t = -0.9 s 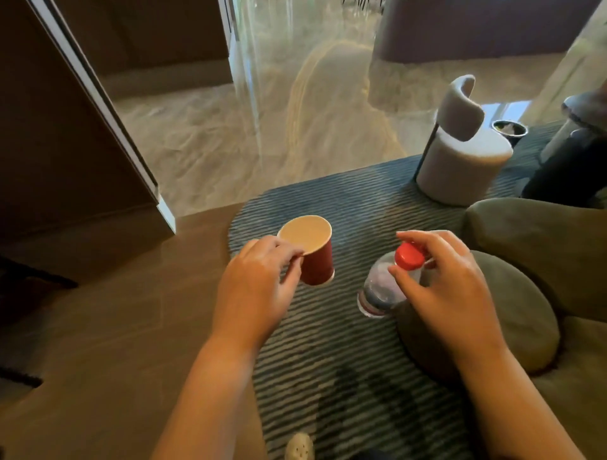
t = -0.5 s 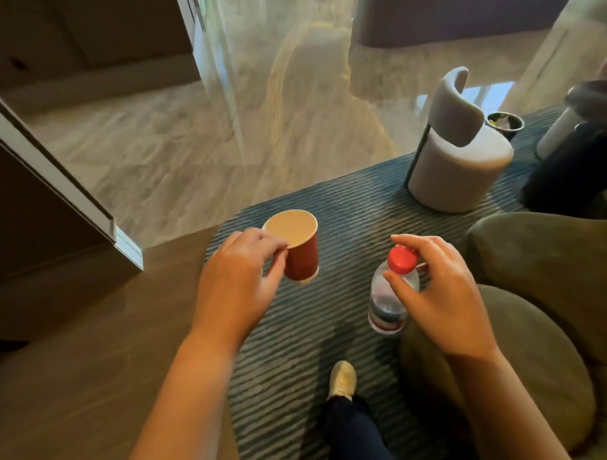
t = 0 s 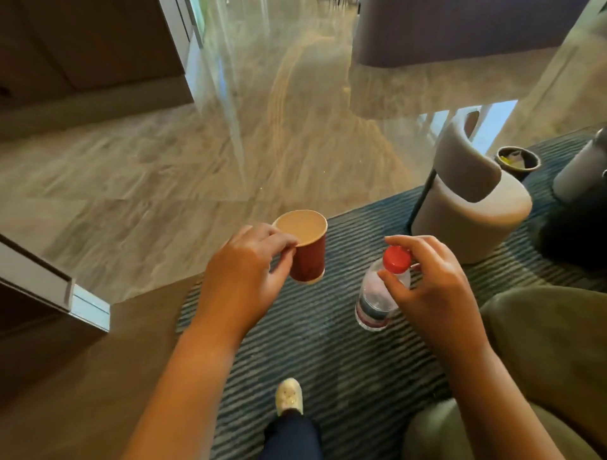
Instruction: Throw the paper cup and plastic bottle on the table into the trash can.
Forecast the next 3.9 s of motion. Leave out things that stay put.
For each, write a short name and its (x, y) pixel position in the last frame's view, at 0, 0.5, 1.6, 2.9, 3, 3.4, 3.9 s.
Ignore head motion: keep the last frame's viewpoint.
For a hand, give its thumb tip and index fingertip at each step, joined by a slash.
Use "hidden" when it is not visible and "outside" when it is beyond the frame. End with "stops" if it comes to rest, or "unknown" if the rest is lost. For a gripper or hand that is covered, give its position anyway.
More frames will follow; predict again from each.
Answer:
red paper cup: (304, 246) (331, 80) (417, 24) (527, 40) (532, 47) (535, 77) (523, 118)
clear plastic bottle with red cap: (382, 289) (379, 107) (435, 42) (543, 53) (546, 58) (551, 82) (545, 118)
left hand: (288, 253)/(293, 244) (322, 85)/(325, 81) (413, 23)/(414, 26) (523, 39)/(524, 40) (527, 46)/(529, 48) (533, 75)/(534, 79) (520, 116)/(520, 119)
right hand: (379, 271)/(386, 241) (380, 101)/(386, 84) (436, 38)/(442, 29) (545, 53)/(556, 48) (548, 59)/(558, 54) (551, 83)/(560, 80) (543, 120)/(552, 118)

